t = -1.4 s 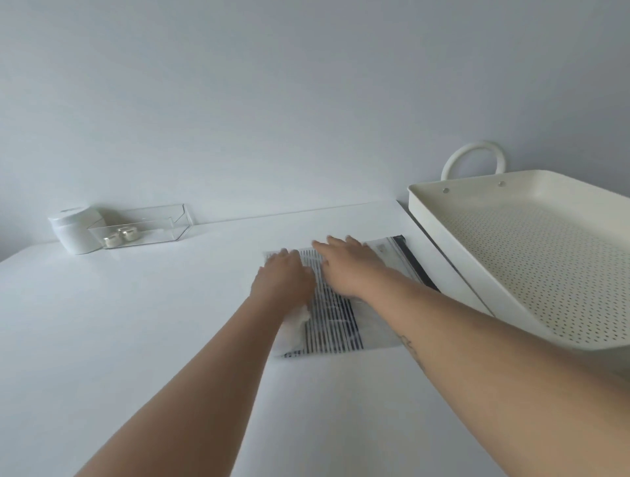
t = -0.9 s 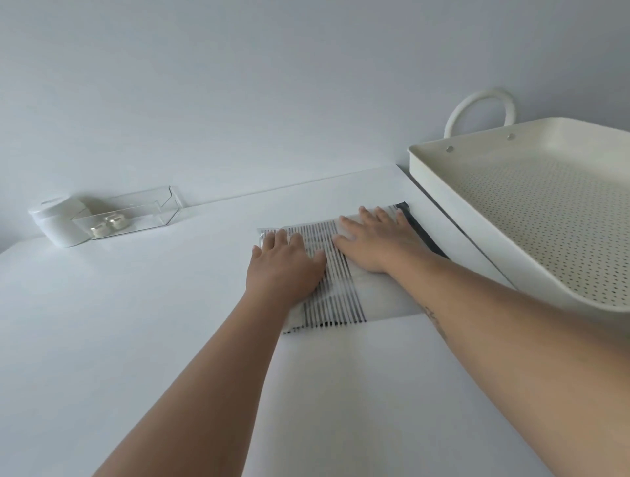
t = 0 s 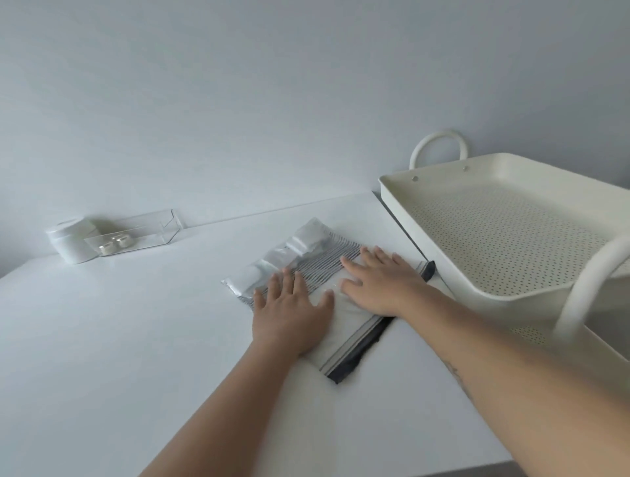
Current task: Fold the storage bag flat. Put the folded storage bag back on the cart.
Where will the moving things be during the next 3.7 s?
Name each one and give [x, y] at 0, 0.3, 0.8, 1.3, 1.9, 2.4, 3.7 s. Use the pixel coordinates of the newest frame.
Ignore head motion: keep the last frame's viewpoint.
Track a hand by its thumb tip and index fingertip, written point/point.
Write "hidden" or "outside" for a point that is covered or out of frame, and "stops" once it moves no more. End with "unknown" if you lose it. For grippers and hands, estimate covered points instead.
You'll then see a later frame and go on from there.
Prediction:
striped clear zip storage bag: [330, 290] [345, 288] [347, 281] [343, 278] [323, 191] [376, 139] [485, 166]
left hand: [329, 288]/[297, 268] [332, 287]/[318, 258] [347, 306]/[321, 282] [352, 324]/[347, 305] [282, 133]/[289, 141] [330, 18]/[338, 25] [464, 155]/[473, 158]
right hand: [343, 279]/[341, 253] [358, 301]/[366, 266] [365, 301]/[367, 273] [370, 308]/[375, 318] [362, 124]/[356, 134] [419, 17]/[420, 21] [518, 150]/[518, 148]

